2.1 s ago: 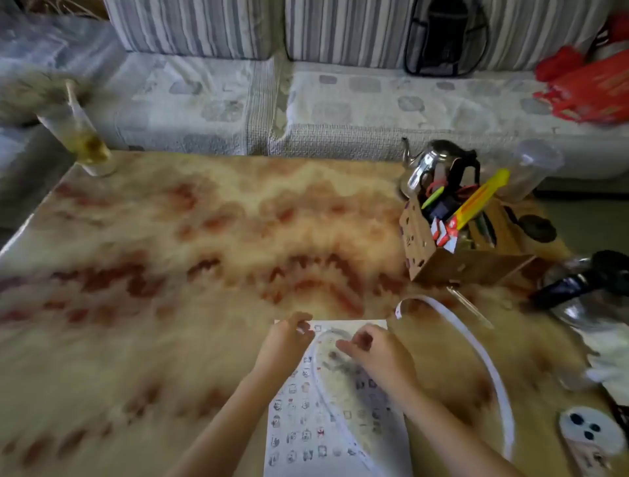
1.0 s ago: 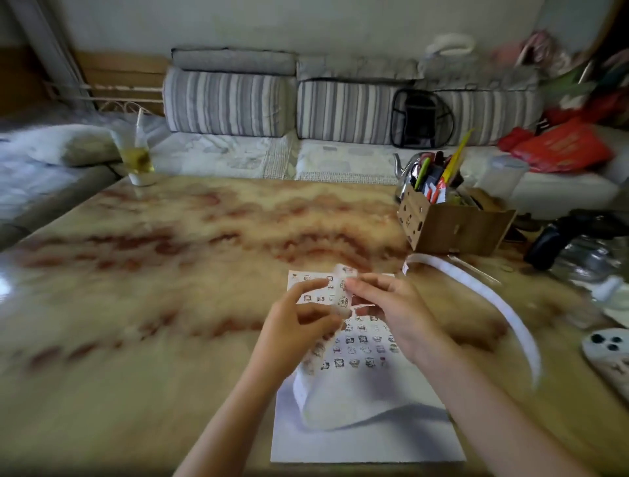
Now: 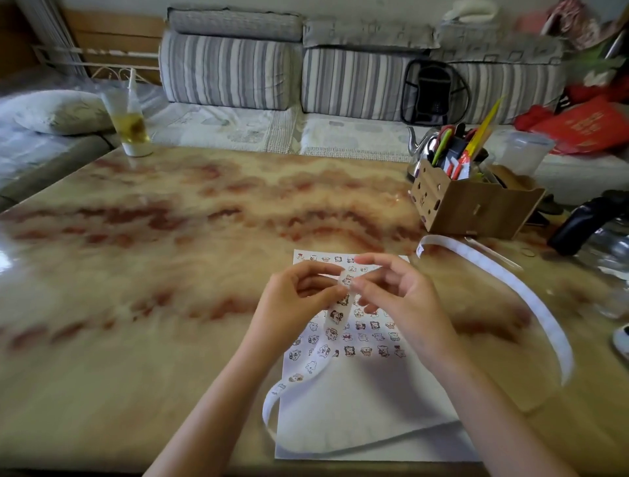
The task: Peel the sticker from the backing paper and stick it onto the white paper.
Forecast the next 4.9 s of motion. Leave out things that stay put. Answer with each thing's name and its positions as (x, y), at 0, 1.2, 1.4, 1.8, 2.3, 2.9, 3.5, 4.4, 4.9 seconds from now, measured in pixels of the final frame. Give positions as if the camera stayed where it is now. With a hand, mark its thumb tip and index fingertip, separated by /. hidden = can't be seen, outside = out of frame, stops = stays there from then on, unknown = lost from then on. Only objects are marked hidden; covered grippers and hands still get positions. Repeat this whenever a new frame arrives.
long sticker backing strip: (364, 446) (366, 433) (363, 438) (361, 439) (359, 439) (360, 438) (359, 440) (374, 436) (377, 439)
round red cartoon sticker: hidden hidden hidden (324, 249) (332, 270) (337, 277) (342, 287) (423, 341) (421, 345)
round pale cartoon sticker: hidden hidden hidden (320, 268) (332, 293) (341, 299) (345, 306) (329, 328) (323, 335)
left hand: (344, 290)/(341, 273) (315, 256)/(318, 225) (317, 268)/(324, 244) (315, 270)/(313, 265) (330, 277)/(335, 278) (338, 284)/(342, 278) (333, 281)/(348, 291) (322, 301)/(332, 309) (320, 309)/(327, 324)
right hand: (353, 282)/(352, 263) (338, 245)/(336, 242) (324, 269)/(323, 270) (336, 251)/(338, 245) (337, 274)/(338, 268) (342, 276)/(343, 273) (348, 282)/(350, 285) (426, 338)/(426, 344) (423, 342)/(423, 344)

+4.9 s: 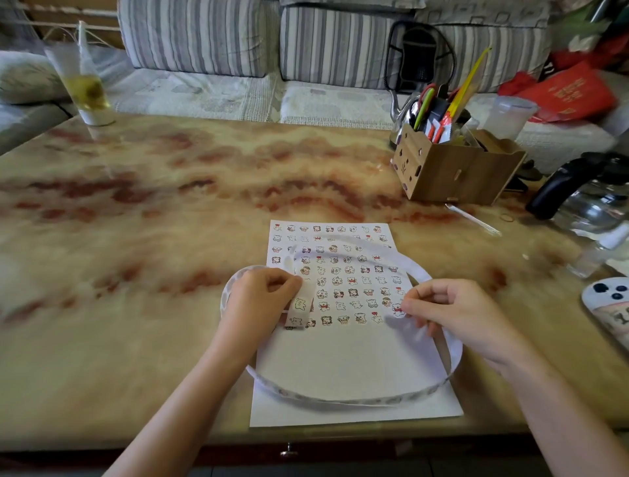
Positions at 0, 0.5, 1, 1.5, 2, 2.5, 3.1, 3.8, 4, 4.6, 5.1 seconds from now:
long sticker backing strip: (354, 401) (354, 392) (353, 392) (353, 396) (353, 392) (352, 402) (351, 401) (353, 402) (352, 403) (357, 393) (358, 385)
round pale cartoon sticker: (300, 304) (300, 305) (301, 304) (300, 305) (300, 305) (320, 285) (339, 282) (343, 290) (342, 295) (409, 314) (413, 320)
left hand: (297, 277)/(304, 292) (297, 279)/(300, 298) (297, 277)/(301, 297) (296, 279)/(302, 298) (298, 280)/(303, 299) (309, 256)/(321, 266) (318, 256)/(341, 273) (336, 279)/(344, 288) (334, 284)/(339, 294) (324, 286)/(327, 298) (323, 289)/(328, 301)
right hand: (400, 306)/(400, 308) (397, 314)/(398, 314) (397, 313)/(396, 314) (388, 317)/(389, 315) (385, 315)/(401, 306) (346, 279)/(346, 276) (346, 280)/(345, 274) (349, 287)/(349, 288) (349, 290)/(351, 291) (411, 311)/(412, 312) (413, 317)/(415, 316)

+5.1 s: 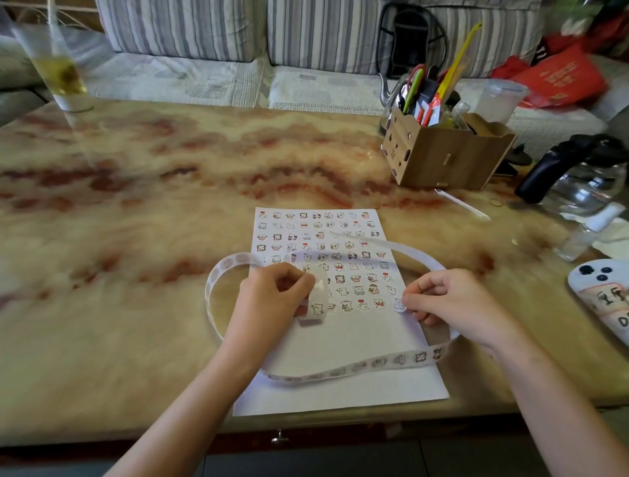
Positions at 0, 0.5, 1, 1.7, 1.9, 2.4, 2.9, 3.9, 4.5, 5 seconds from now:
long sticker backing strip: (344, 371) (345, 373) (344, 376) (343, 374) (340, 375) (317, 380) (309, 380) (298, 369) (291, 367) (289, 372)
round outlined cartoon sticker: (317, 309) (317, 309) (316, 310) (317, 311) (315, 308) (296, 287) (294, 285) (286, 290) (258, 314) (250, 332)
left hand: (309, 276)/(313, 288) (308, 278)/(313, 289) (308, 279)/(313, 291) (306, 281)/(311, 293) (304, 277)/(308, 289) (282, 255)/(293, 267) (285, 263)/(295, 276) (281, 273)/(285, 282) (245, 269)/(252, 280) (245, 273)/(248, 284)
right hand: (400, 302)/(402, 301) (400, 304)/(402, 302) (391, 303)/(401, 297) (391, 301)/(403, 294) (386, 288)/(398, 302) (303, 288)/(303, 281) (302, 281)/(298, 274) (290, 284)/(292, 286) (261, 308)/(261, 313) (255, 325)/(259, 330)

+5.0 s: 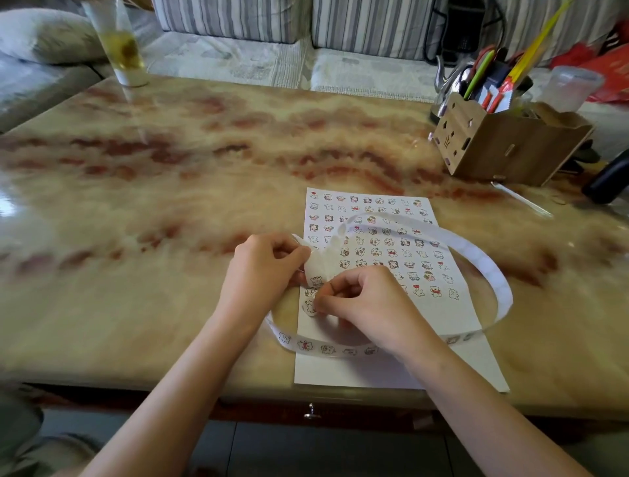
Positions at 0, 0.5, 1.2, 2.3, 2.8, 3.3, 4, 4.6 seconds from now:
long sticker backing strip: (344, 350) (340, 354) (340, 353) (350, 365) (351, 365) (351, 366) (351, 362) (351, 356)
round cartoon sticker: (317, 281) (316, 282) hidden (327, 266) (329, 264) (328, 263) (324, 270) (331, 308)
left hand: (304, 250)/(308, 260) (303, 251)/(307, 261) (304, 254)/(309, 263) (313, 238)/(314, 247) (327, 250)/(326, 252) (323, 249)/(328, 252) (315, 249)/(316, 257) (308, 257)/(312, 266)
right hand: (313, 301)/(317, 306) (313, 302)/(314, 307) (312, 302)/(319, 297) (329, 264)/(326, 257) (334, 260)/(332, 257) (333, 259)/(331, 255) (325, 266)/(331, 269) (329, 301)/(332, 304)

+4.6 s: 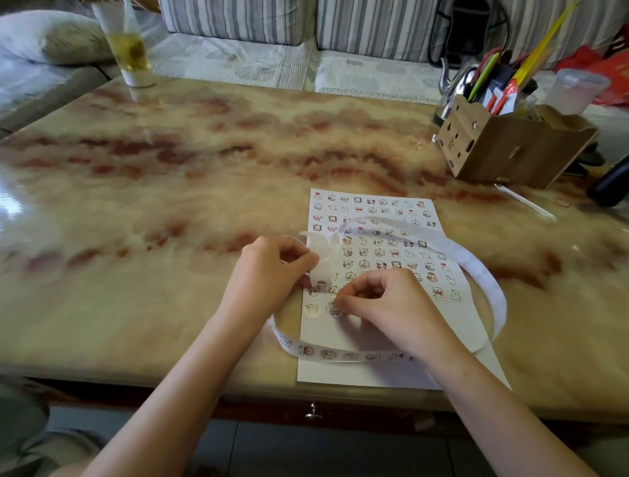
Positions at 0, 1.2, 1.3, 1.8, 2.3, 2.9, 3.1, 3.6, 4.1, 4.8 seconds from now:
round dark cartoon sticker: (321, 286) (321, 287) (321, 287) (321, 286) (321, 280) (342, 260) (346, 259) (347, 262) (341, 271) (357, 307)
left hand: (312, 257)/(315, 266) (312, 261)/(312, 273) (312, 260)/(312, 272) (311, 261)/(312, 270) (310, 250)/(313, 257) (331, 232)/(337, 245) (337, 246)/(343, 254) (340, 250)/(347, 259) (330, 251)/(335, 262) (325, 259)/(331, 272)
right hand: (333, 301)/(335, 304) (333, 302)/(336, 306) (330, 303)/(338, 301) (324, 303)/(342, 291) (338, 285)/(344, 282) (345, 258)/(342, 253) (349, 257)/(346, 252) (350, 260)/(348, 254) (345, 270)/(349, 270) (356, 303)/(360, 305)

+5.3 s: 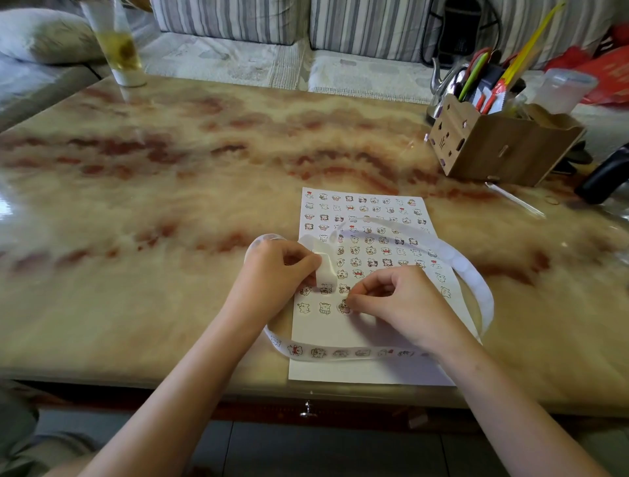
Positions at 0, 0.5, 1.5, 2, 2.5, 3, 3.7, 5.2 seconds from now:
small round cartoon sticker: hidden hidden (329, 273) (336, 261) (341, 264) (340, 268) (370, 294) (365, 308)
left hand: (314, 258)/(322, 271) (314, 259)/(319, 271) (314, 245)/(321, 257) (324, 226)/(334, 247) (337, 247)/(342, 256) (337, 251)/(339, 262) (327, 255)/(325, 273) (325, 263)/(324, 282)
right hand: (342, 302)/(348, 304) (342, 302)/(344, 305) (343, 270)/(346, 268) (344, 259)/(340, 253) (346, 260)/(345, 255) (344, 265)/(347, 263) (369, 292)/(373, 291) (361, 297)/(377, 290)

